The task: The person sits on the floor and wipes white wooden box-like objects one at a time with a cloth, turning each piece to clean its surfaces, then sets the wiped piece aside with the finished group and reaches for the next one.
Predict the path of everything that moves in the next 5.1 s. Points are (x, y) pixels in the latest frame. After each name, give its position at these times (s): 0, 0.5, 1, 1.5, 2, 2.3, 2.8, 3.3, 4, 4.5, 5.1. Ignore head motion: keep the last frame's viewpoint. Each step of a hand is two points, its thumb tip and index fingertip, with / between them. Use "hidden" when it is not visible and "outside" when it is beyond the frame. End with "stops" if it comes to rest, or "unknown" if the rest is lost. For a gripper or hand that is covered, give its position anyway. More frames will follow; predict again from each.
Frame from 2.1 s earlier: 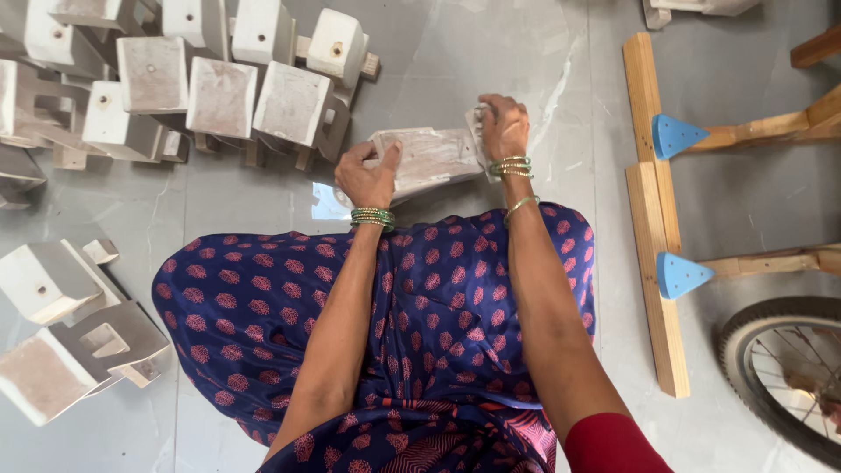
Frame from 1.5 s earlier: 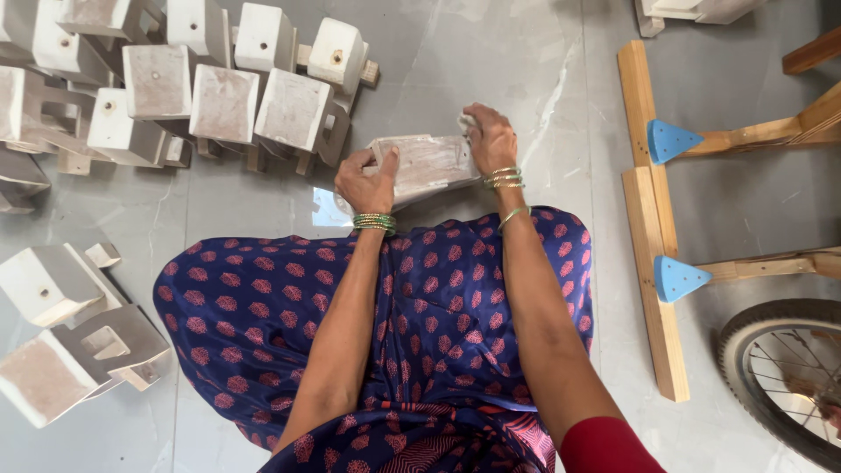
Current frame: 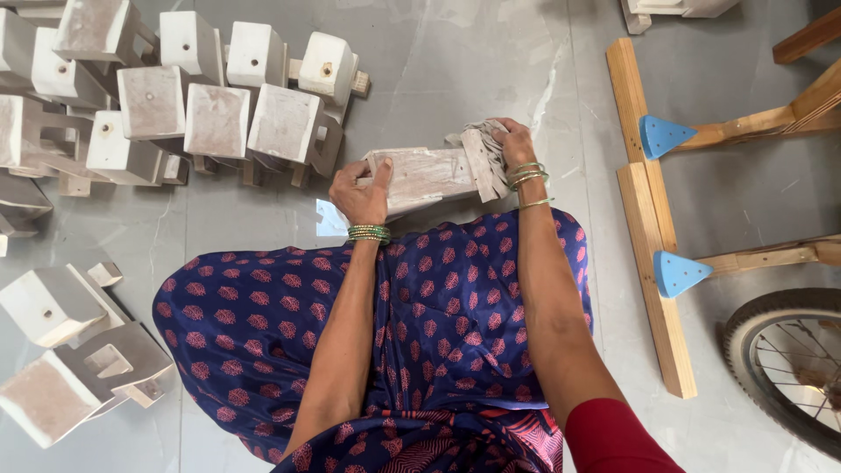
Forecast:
grey wiping cloth: (484, 147) (510, 161) (513, 175) (488, 174) (470, 151) (470, 191) (430, 153) (410, 152) (415, 144) (466, 198) (390, 161)
left hand: (386, 164)/(372, 168) (385, 163)/(371, 168) (379, 160)/(366, 167) (381, 160)/(368, 165) (382, 159)/(368, 164) (383, 158)/(370, 166) (360, 153)/(363, 163) (362, 153)/(367, 162) (361, 151)/(366, 159) (361, 150)/(366, 162) (403, 207)/(358, 169)
right hand: (489, 127)/(482, 115) (516, 135)/(511, 124) (525, 155)/(519, 145) (484, 192)/(483, 170) (457, 186)/(454, 152) (482, 183)/(478, 166) (444, 185)/(425, 156) (429, 180)/(409, 156) (422, 166)/(406, 140) (455, 198)/(437, 178) (417, 168)/(395, 142)

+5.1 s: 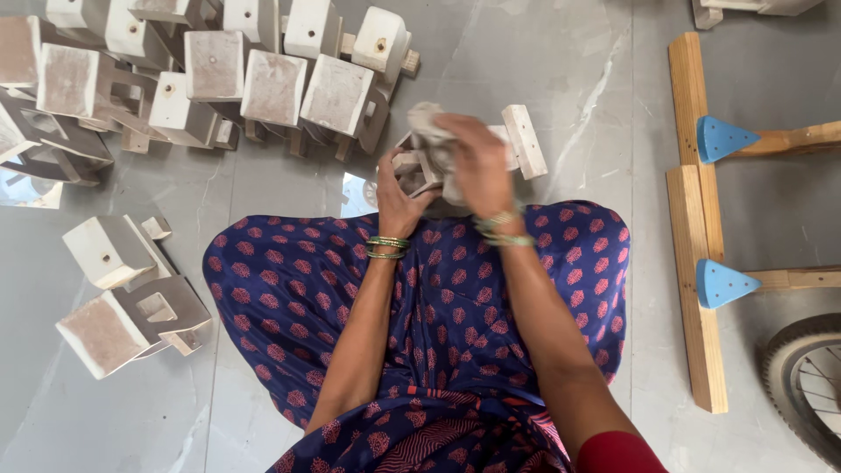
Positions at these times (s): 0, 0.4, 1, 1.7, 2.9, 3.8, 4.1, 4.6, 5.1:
white wooden toy truck body: (468, 154) (466, 152) (466, 145) (458, 155) (454, 140) (457, 146) (460, 143) stops
grey wiping cloth: (434, 142) (429, 163) (436, 153) (521, 165) hidden (438, 168) (436, 143) (430, 146) (424, 111)
left hand: (440, 190)/(399, 149) (425, 175)/(404, 153) (443, 186)/(402, 156) (433, 155)/(420, 174) (438, 202)/(428, 177) (432, 197)/(426, 184) (437, 203)/(425, 185) (436, 200)/(417, 170) (451, 207)/(417, 168)
right hand: (460, 151)/(442, 122) (434, 203)/(424, 172) (462, 173)/(444, 149) (529, 126)/(541, 117) (510, 123)/(541, 92) (422, 197)/(411, 186) (432, 169)/(421, 140) (431, 180)/(422, 155) (432, 132)/(420, 112)

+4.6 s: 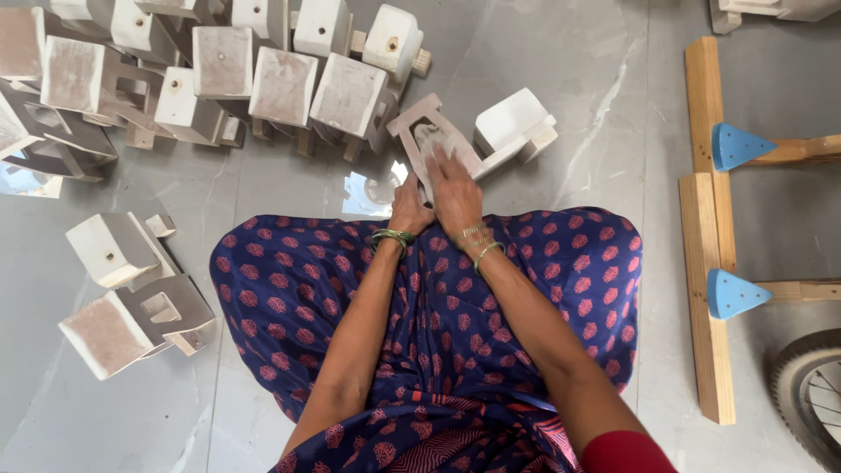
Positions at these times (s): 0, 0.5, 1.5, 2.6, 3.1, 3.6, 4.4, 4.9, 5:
grey wiping cloth: (439, 147) (433, 111) (418, 154) (481, 203) (420, 130) (430, 131) (442, 164) (501, 143) (506, 161)
left hand: (443, 201)/(424, 171) (458, 209)/(424, 168) (454, 199)/(441, 183) (418, 183)/(418, 177) (419, 186)/(425, 173) (421, 186)/(427, 181) (442, 211)/(436, 181) (440, 162)/(432, 152) (437, 163)/(432, 149)
right hand: (439, 182)/(431, 156) (441, 133)/(429, 112) (426, 180)/(416, 174) (500, 212)/(485, 201) (422, 155)/(405, 121) (431, 141)/(416, 111) (457, 202)/(432, 177) (501, 175)/(482, 140) (502, 186)/(479, 161)

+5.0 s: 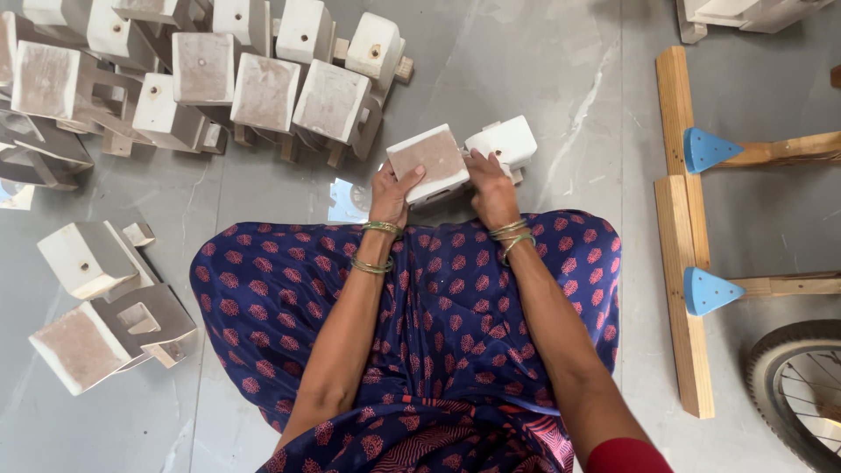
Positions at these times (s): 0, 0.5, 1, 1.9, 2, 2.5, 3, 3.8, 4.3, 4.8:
white wooden toy truck body: (460, 162) (458, 189) (459, 190) (462, 195) (462, 195) (464, 196) (466, 196) (455, 193) (311, 185) (260, 201)
grey wiping cloth: (489, 166) (507, 157) (515, 176) (533, 177) (521, 176) (436, 173) (420, 159) (529, 181) (537, 181) (528, 192)
left hand: (421, 169)/(416, 154) (417, 225)/(411, 196) (417, 229)/(411, 200) (423, 232)/(417, 206) (423, 232)/(418, 206) (425, 233)/(419, 207) (427, 234)/(421, 205) (418, 206)/(415, 184) (256, 159)/(255, 155) (180, 178)/(184, 167)
right hand: (486, 191)/(462, 166) (490, 157)/(476, 155) (487, 164)/(477, 162) (497, 141)/(496, 147) (484, 144)/(479, 143) (468, 174)/(440, 167) (433, 155)/(417, 150) (571, 178)/(568, 152) (557, 185)/(552, 163) (551, 189)/(547, 169)

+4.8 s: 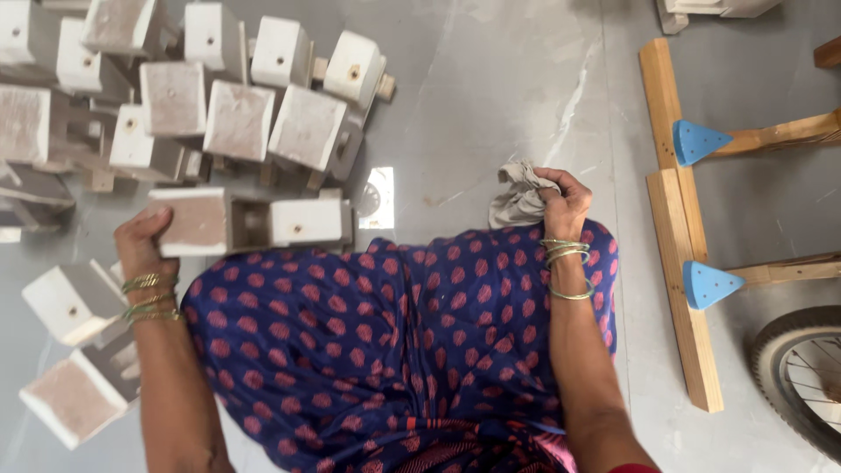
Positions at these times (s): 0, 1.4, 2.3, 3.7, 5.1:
white wooden toy truck body: (250, 223) hidden (143, 259) (145, 255) (146, 241)
grey wiping cloth: (520, 194) (605, 40) (606, 84) (541, 190) (588, 32)
white wooden toy truck body: hidden outside outside (439, 175) (440, 177)
right hand: (543, 190)/(537, 171) outside (632, 19)/(667, 15) (512, 196)/(497, 156) outside

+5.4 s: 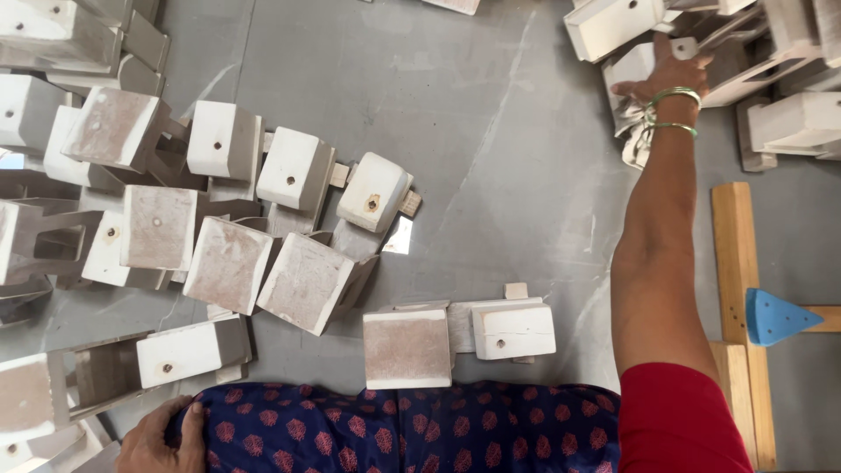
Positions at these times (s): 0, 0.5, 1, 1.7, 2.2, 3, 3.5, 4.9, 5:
grey wiping cloth: (636, 131) (650, 107) (706, 94) (668, 106) (721, 262) (699, 299) (571, 273) (507, 286) (499, 256)
white wooden toy truck body: (457, 339) (457, 339) (457, 339) (457, 339) (457, 339) (458, 335) (463, 313) (448, 298) (450, 292)
white wooden toy truck body: (633, 18) (633, 18) (633, 18) (652, 37) (702, 213) (643, 284) (673, 295) stops
left hand: (199, 407)/(186, 402) (203, 401)/(190, 397) (206, 399)/(193, 396) (211, 390)/(198, 382) (212, 378)/(201, 375) (405, 363)/(387, 289) (442, 330)/(420, 241) (423, 312)/(377, 221) (424, 313)/(381, 224)
right hand: (612, 90)/(666, 29) outside/(740, 4) (682, 16)/outside (665, 67)/outside (699, 193)/(832, 134) (660, 270)/(697, 211) (608, 219)/(613, 222) (519, 302)/(523, 276) (505, 289)/(511, 258)

